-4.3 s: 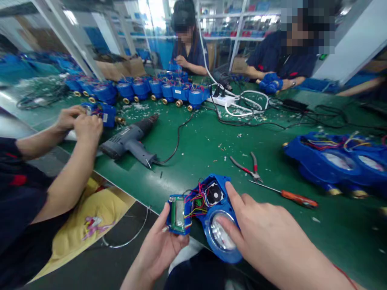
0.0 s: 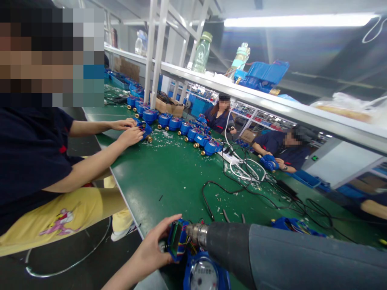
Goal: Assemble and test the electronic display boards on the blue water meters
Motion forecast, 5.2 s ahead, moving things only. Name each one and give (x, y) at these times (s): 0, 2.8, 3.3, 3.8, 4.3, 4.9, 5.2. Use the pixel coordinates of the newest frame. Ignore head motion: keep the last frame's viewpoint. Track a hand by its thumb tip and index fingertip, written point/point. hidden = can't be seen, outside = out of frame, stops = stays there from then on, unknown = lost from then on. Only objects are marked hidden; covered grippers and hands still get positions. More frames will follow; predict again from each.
gray heat gun: hidden hidden hidden hidden (182, 184) (170, 179) (170, 179)
LCD display board in blue holder: (177, 238) (179, 241) (179, 241) (180, 241) (178, 245) (178, 247) (181, 245)
left hand: (173, 260)/(180, 218) (176, 266)/(173, 221) (176, 263)/(170, 218) (178, 266)/(176, 219) (182, 268)/(178, 226) (182, 266)/(175, 229) (179, 266)/(175, 227)

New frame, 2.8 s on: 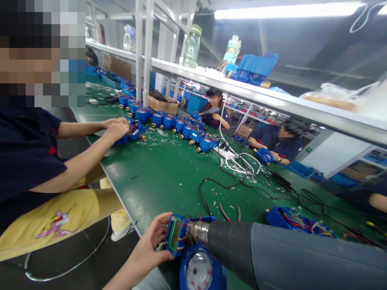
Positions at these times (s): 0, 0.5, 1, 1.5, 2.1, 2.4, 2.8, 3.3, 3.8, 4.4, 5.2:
gray heat gun: hidden hidden hidden (177, 181) (164, 176) stops
LCD display board in blue holder: (175, 235) (176, 235) (176, 236) (174, 239) (174, 241) (176, 239) (178, 239) (178, 238) (172, 230) (157, 240) (170, 238)
blue water meter with open housing: (201, 262) (201, 262) (201, 262) (201, 262) (201, 262) (201, 262) (201, 262) (201, 262) (211, 238) (209, 238) (211, 264)
left hand: (173, 259)/(169, 217) (172, 257)/(166, 214) (174, 259)/(172, 214) (177, 260)/(174, 221) (178, 259)/(171, 224) (175, 259)/(171, 222) (175, 257)/(173, 222) (178, 258)/(174, 222) (167, 237)/(172, 218) (159, 242)/(155, 247) (176, 242)/(167, 246)

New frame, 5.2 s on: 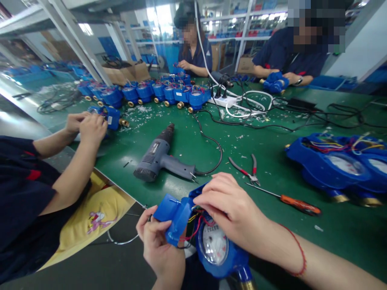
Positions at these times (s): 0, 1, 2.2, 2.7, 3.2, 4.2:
LCD display board in blue holder: (174, 217) (184, 215) (203, 224) (197, 222) (203, 224) (196, 224)
blue water meter with open housing: (218, 240) (218, 243) (237, 241) (245, 243) (251, 244) (237, 231)
left hand: (183, 217)/(171, 226) (191, 213)/(183, 222) (206, 251)/(192, 205) (216, 246)/(192, 197) (223, 248)/(194, 198) (217, 251)/(190, 198)
right hand: (202, 204)/(193, 209) (199, 207)/(205, 216) (223, 203)/(224, 209) (220, 211)/(213, 200) (227, 226)/(219, 203) (252, 183)/(254, 169)

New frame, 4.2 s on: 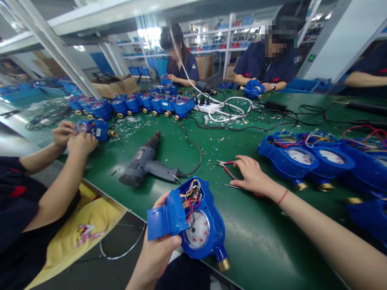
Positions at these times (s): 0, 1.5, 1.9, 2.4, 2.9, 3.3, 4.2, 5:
red-handled cutting pliers: (229, 168) (225, 222) (222, 220) (226, 225) (241, 225) (271, 197) (225, 236) (242, 211)
LCD display board in blue holder: (168, 217) (175, 224) (173, 223) (172, 227) (174, 223) (178, 222) stops
left hand: (181, 235)/(168, 196) (195, 226)/(168, 201) (195, 226)/(167, 201) (197, 232)/(168, 203) (196, 236)/(171, 199) (198, 237)/(174, 199) (186, 235)/(178, 198) (184, 238)/(178, 199)
right hand: (231, 180)/(233, 168) (236, 216)/(217, 202) (231, 215)/(217, 203) (235, 224)/(219, 209) (242, 227)/(220, 213) (268, 203)/(255, 182) (242, 228)/(216, 215) (247, 211)/(231, 198)

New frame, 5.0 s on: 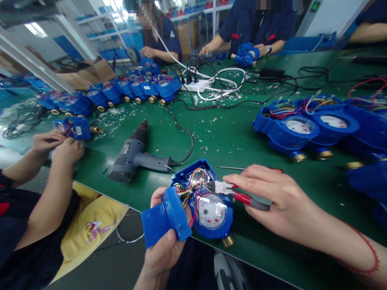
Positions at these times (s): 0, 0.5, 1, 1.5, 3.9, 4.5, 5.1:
red-handled cutting pliers: (236, 194) (211, 217) (202, 208) (245, 216) (188, 121) (204, 133) (204, 133)
LCD display board in blue holder: (167, 218) (168, 218) (171, 218) (184, 217) (151, 222) (148, 220) (164, 221)
left hand: (172, 232)/(165, 192) (177, 229)/(165, 192) (183, 223)/(168, 190) (205, 218)/(168, 188) (154, 241)/(150, 197) (146, 247)/(149, 197) (162, 249)/(163, 187)
right hand: (239, 194)/(222, 184) (211, 226)/(205, 216) (216, 217)/(194, 212) (265, 222)/(237, 188) (184, 132)/(188, 125) (174, 169)/(179, 176) (211, 195)/(198, 195)

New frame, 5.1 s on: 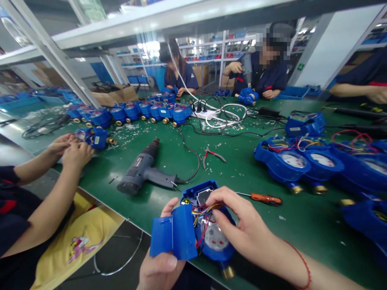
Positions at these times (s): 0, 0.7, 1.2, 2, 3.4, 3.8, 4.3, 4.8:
LCD display board in blue holder: (174, 234) (210, 208) (242, 186) (216, 165) (197, 178) (195, 178) (192, 184) (182, 187)
right hand: (219, 213)/(209, 211) (231, 234)/(217, 191) (242, 190)/(232, 188) (216, 165)/(213, 169) (196, 174)/(193, 182) (195, 174)/(193, 182) (191, 179)/(189, 185) (199, 173)/(200, 187)

